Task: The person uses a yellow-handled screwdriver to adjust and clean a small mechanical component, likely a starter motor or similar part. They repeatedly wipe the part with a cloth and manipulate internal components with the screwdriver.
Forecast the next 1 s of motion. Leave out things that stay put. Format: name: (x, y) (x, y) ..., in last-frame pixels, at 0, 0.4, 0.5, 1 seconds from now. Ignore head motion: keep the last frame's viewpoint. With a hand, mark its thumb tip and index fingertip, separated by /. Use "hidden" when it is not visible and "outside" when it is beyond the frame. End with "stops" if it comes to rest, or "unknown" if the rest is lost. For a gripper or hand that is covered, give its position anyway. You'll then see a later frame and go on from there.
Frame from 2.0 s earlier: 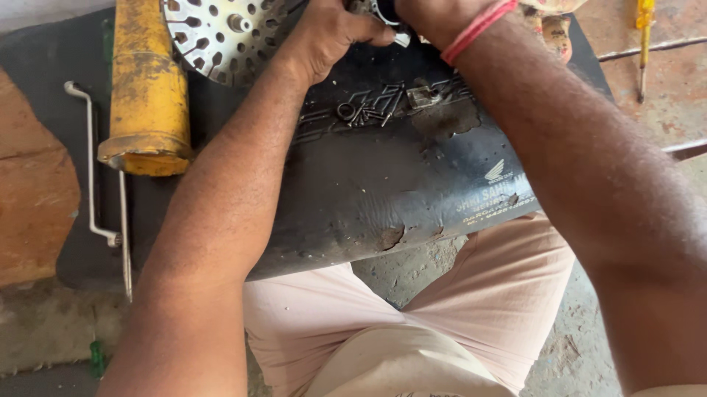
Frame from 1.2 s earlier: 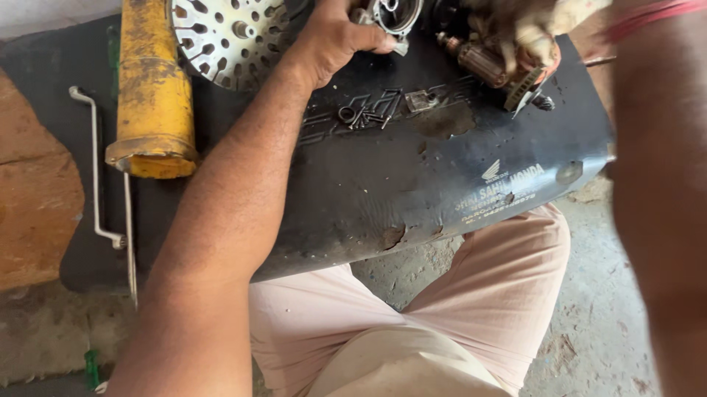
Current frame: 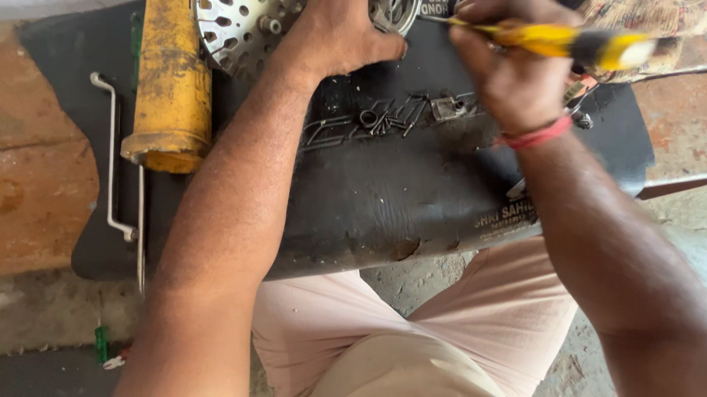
yellow-handled screwdriver: (541, 40) (485, 61) (487, 66) (509, 50)
right hand: (464, 33)/(468, 22) (442, 41)/(444, 36) (437, 40)/(441, 34) (451, 34)/(452, 24)

